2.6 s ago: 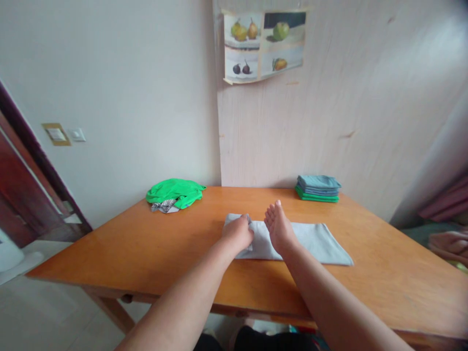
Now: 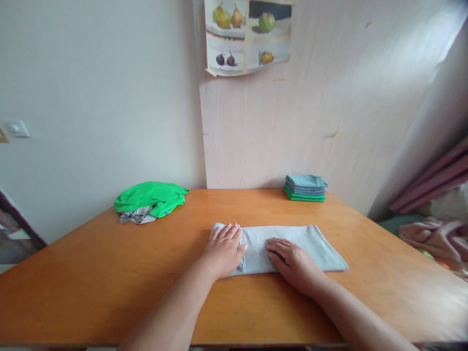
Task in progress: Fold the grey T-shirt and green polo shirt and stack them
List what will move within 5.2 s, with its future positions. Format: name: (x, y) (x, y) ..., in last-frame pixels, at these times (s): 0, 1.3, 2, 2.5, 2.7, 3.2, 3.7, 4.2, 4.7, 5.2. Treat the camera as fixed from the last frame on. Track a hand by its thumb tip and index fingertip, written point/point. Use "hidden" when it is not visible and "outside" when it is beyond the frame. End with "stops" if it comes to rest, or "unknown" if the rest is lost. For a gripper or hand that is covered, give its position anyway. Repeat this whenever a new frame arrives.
light grey T-shirt: (272, 244) (271, 247) (270, 247) (266, 247) (259, 247) (254, 247) (252, 247) (248, 248) (253, 247) (250, 251)
left hand: (245, 246)/(243, 231) (256, 259)/(241, 229) (257, 260)/(241, 228) (258, 261)/(242, 229) (258, 260)/(242, 230) (257, 261)/(243, 230) (256, 261)/(243, 230) (256, 261)/(243, 230) (256, 261)/(244, 229) (245, 237)/(238, 220)
right hand: (272, 256)/(263, 251) (316, 243)/(327, 247) unknown

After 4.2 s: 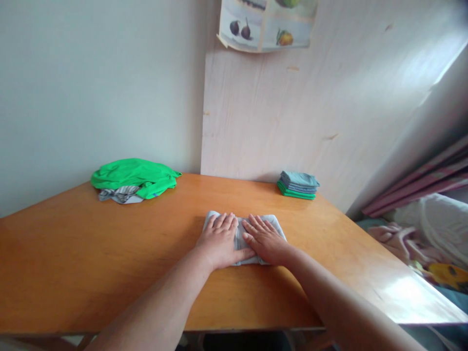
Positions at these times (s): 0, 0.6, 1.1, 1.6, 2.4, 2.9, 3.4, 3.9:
light grey T-shirt: (241, 238) (248, 238) (244, 241) (246, 240) (249, 254) (240, 263) (230, 257) (233, 257)
left hand: (250, 251)/(238, 220) (251, 251)/(238, 220) (242, 227)/(234, 210) (224, 218)/(219, 207) (233, 251)/(236, 238) (234, 250)/(236, 243) (204, 248)/(212, 238) (207, 240)/(207, 238)
right hand: (245, 240)/(243, 225) (259, 224)/(254, 215) (259, 227)/(253, 221) (280, 238)/(289, 251) (285, 238)/(282, 233) (263, 261)/(251, 235) (239, 300)/(224, 288) (243, 300)/(232, 289)

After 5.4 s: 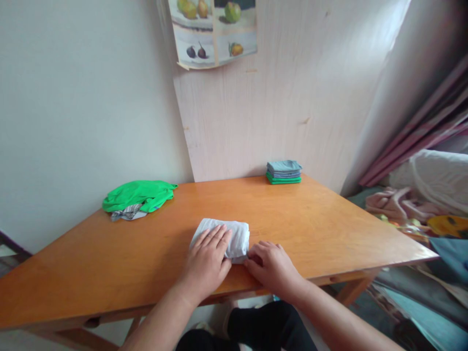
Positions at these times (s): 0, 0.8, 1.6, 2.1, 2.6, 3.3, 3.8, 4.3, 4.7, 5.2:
light grey T-shirt: (225, 239) (224, 239) (221, 241) (229, 274) (228, 340) outside (229, 341) (229, 334) (233, 347) outside
left hand: (223, 257)/(233, 233) (237, 265)/(241, 240) (238, 271)/(238, 241) (218, 282)/(213, 254) (214, 320)/(221, 282) (222, 331)/(234, 297) (219, 319)/(230, 293) (217, 316)/(228, 286) (227, 321)/(236, 292) (243, 331)/(247, 294)
right hand: (251, 260)/(255, 265) (250, 235)/(250, 239) (251, 249)/(239, 240) (266, 269)/(253, 245) (264, 315)/(260, 307) (274, 330)/(285, 346) (269, 332)/(283, 343) (269, 326)/(263, 320) (273, 343)/(270, 339) (256, 326)/(256, 328)

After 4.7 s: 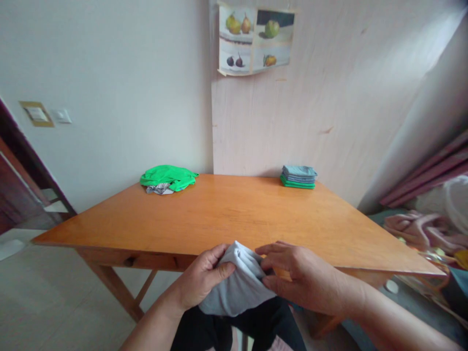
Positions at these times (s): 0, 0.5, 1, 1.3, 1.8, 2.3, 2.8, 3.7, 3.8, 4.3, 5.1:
light grey T-shirt: (238, 283) (240, 291) (237, 283) (237, 282) (239, 282) (236, 284) (238, 284) (239, 291) (240, 291) (243, 289) (254, 266)
left hand: (235, 266)/(244, 253) (247, 273)/(252, 254) (237, 261)/(240, 251) (228, 259)/(234, 248) (230, 257)/(236, 245) (228, 256)/(234, 246) (231, 257)/(236, 249) (237, 261)/(240, 258) (239, 262)/(242, 259) (248, 275)/(248, 251) (228, 257)/(232, 247)
right hand: (268, 284)/(266, 283) (257, 272)/(257, 271) (251, 295)/(252, 247) (258, 282)/(263, 278) (275, 272)/(270, 276) (264, 300)/(273, 305) (270, 279)/(266, 292) (270, 289)/(271, 301) (262, 283)/(257, 262) (253, 274)/(255, 273) (282, 256)/(277, 251)

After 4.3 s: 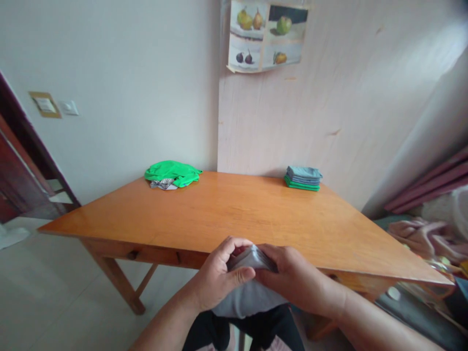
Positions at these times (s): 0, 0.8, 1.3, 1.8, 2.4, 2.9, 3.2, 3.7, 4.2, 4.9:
light grey T-shirt: (247, 288) (260, 265) (251, 205) (251, 217) (252, 219) (248, 220) (247, 221) (251, 226) (251, 219) (253, 222)
left hand: (253, 274)/(253, 250) (233, 255)/(237, 245) (227, 208)/(235, 199) (238, 239)/(241, 224) (247, 206)/(247, 197) (247, 216)/(243, 205) (247, 217)/(243, 206) (248, 217)/(246, 206) (229, 205)/(232, 193) (221, 197)/(224, 195)
right hand: (257, 273)/(259, 272) (288, 256)/(283, 251) (273, 209)/(268, 202) (283, 231)/(268, 221) (256, 201)/(254, 199) (251, 214)/(254, 206) (250, 215)/(254, 207) (245, 207)/(247, 201) (235, 214)/(245, 205) (233, 210)/(238, 204)

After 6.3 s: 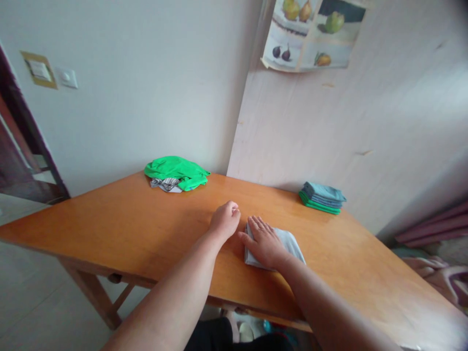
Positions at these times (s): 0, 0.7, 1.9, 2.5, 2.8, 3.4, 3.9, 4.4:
light grey T-shirt: (273, 249) (276, 248) (273, 246) (275, 262) (283, 280) (285, 278) (298, 276) (317, 315)
left hand: (237, 211)/(238, 209) (275, 237)/(267, 222) (268, 244)/(259, 224) (272, 260)/(263, 236) (277, 282)/(276, 255) (282, 311)/(290, 271) (300, 279)/(293, 251) (306, 283)/(298, 258)
right hand: (241, 234)/(249, 219) (305, 213)/(293, 216) (300, 228)/(293, 221) (330, 288)/(316, 286) (327, 314)/(324, 333) (343, 318)/(328, 329) (344, 297)/(329, 271) (344, 281)/(324, 266)

